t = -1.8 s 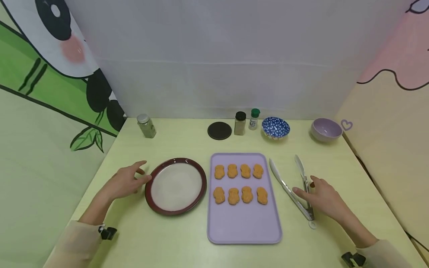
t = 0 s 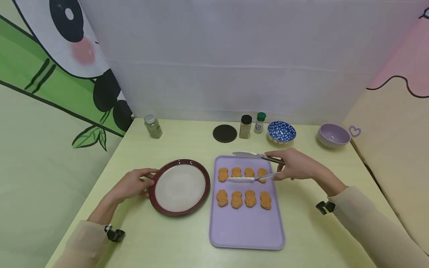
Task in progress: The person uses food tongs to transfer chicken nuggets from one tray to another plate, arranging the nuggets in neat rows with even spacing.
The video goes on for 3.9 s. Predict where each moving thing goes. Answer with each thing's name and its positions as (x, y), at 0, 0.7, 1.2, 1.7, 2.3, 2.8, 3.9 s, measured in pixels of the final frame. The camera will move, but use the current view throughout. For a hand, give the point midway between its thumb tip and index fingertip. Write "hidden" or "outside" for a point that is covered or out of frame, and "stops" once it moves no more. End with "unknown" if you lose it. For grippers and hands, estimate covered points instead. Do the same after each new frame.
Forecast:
metal food tongs: (263, 167) (252, 167) (213, 160) (191, 169) (221, 160) (265, 168) (207, 165)
chicken nugget: (223, 174) (223, 173) (185, 164) (167, 173) stops
chicken nugget: (236, 173) (236, 173) (236, 173) (236, 173) (236, 173) (236, 173) (181, 171)
right hand: (262, 167) (248, 166) (212, 159) (190, 167) (218, 160) (262, 165) (204, 164)

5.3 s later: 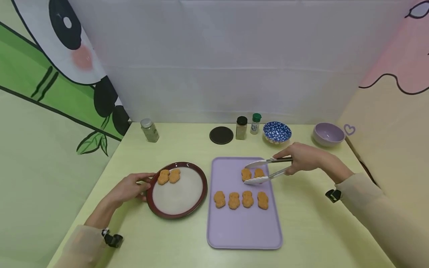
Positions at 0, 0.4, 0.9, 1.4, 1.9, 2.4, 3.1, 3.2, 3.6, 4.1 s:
metal food tongs: (275, 167) (268, 165) (219, 165) (210, 169) (258, 157) (287, 169) (234, 162) (227, 164) (219, 169) (226, 168)
chicken nugget: (246, 175) (239, 171) (193, 171) (185, 174) stops
chicken nugget: (259, 174) (259, 174) (259, 174) (259, 174) (259, 174) (259, 174) (207, 167) (201, 170) (195, 175) (194, 177)
right hand: (273, 166) (266, 164) (218, 163) (208, 167) (256, 158) (286, 168) (234, 161) (225, 163) (216, 168) (225, 167)

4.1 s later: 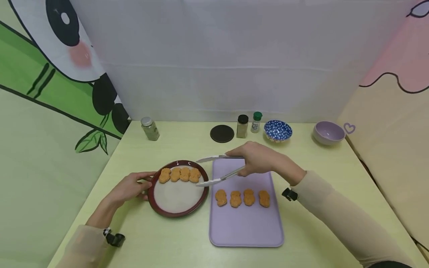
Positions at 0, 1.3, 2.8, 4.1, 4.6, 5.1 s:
metal food tongs: (227, 167) (198, 178) (265, 188) (196, 182) (196, 182) (269, 184)
chicken nugget: (221, 197) (171, 185) (158, 191) stops
chicken nugget: (235, 199) (235, 199) (235, 199) (171, 191) stops
right hand: (226, 166) (199, 177) (264, 187) (196, 181) (198, 180) (267, 183)

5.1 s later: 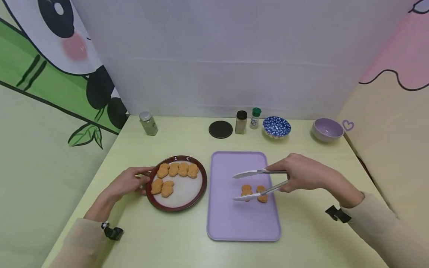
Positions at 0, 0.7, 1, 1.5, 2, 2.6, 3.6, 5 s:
metal food tongs: (267, 182) (266, 180) (225, 176) (205, 181) (206, 182) (281, 184) (243, 177) (244, 164)
chicken nugget: (247, 191) (236, 185) (197, 182) (180, 187) stops
chicken nugget: (262, 194) (262, 194) (262, 194) (262, 194) (262, 194) (262, 194) (210, 182) (190, 188)
right hand: (264, 180) (264, 179) (226, 175) (205, 179) (205, 180) (281, 182) (245, 176) (245, 166)

